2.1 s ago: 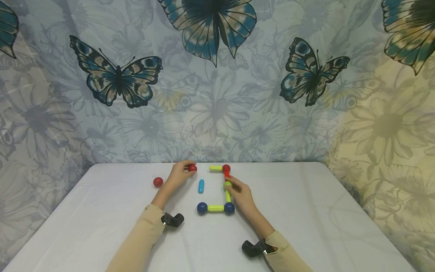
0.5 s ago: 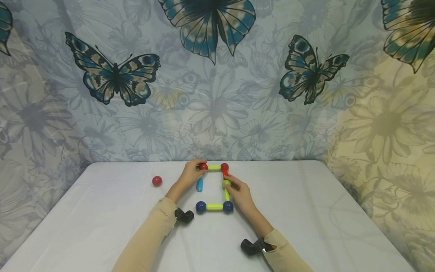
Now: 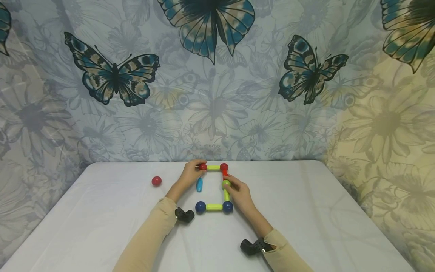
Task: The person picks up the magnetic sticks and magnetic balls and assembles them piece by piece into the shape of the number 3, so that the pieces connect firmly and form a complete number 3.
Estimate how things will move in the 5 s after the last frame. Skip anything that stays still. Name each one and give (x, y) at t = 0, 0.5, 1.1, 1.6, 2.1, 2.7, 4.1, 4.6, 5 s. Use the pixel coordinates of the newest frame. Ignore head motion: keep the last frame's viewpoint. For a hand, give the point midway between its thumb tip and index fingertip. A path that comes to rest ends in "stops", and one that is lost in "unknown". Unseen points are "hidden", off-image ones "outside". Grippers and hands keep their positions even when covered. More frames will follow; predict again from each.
left hand: (211, 167) (211, 167) (202, 163) (184, 167) (174, 173) (169, 172) (204, 181) (206, 183) (204, 185)

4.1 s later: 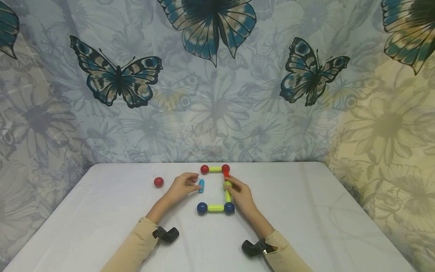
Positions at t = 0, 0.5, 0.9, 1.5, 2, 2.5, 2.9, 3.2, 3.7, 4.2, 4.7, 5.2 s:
blue magnetic stick: (201, 186) (202, 185) (202, 184) (203, 185) (207, 184) (209, 184) (213, 184) (215, 184) stops
left hand: (205, 182) (208, 184) (206, 186) (207, 186) (211, 185) (214, 185) (217, 185) (219, 185) (221, 186) (220, 186) (214, 181) (201, 176)

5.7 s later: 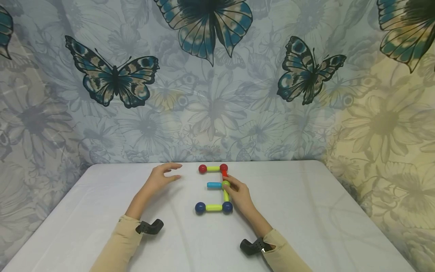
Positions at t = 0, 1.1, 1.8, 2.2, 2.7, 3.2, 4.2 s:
red magnetic ball: hidden (157, 181) (164, 179) (171, 178) (183, 180) (191, 181) (201, 184)
left hand: (186, 172) (168, 182) (174, 179) (181, 179) (193, 181) (202, 182) (211, 185)

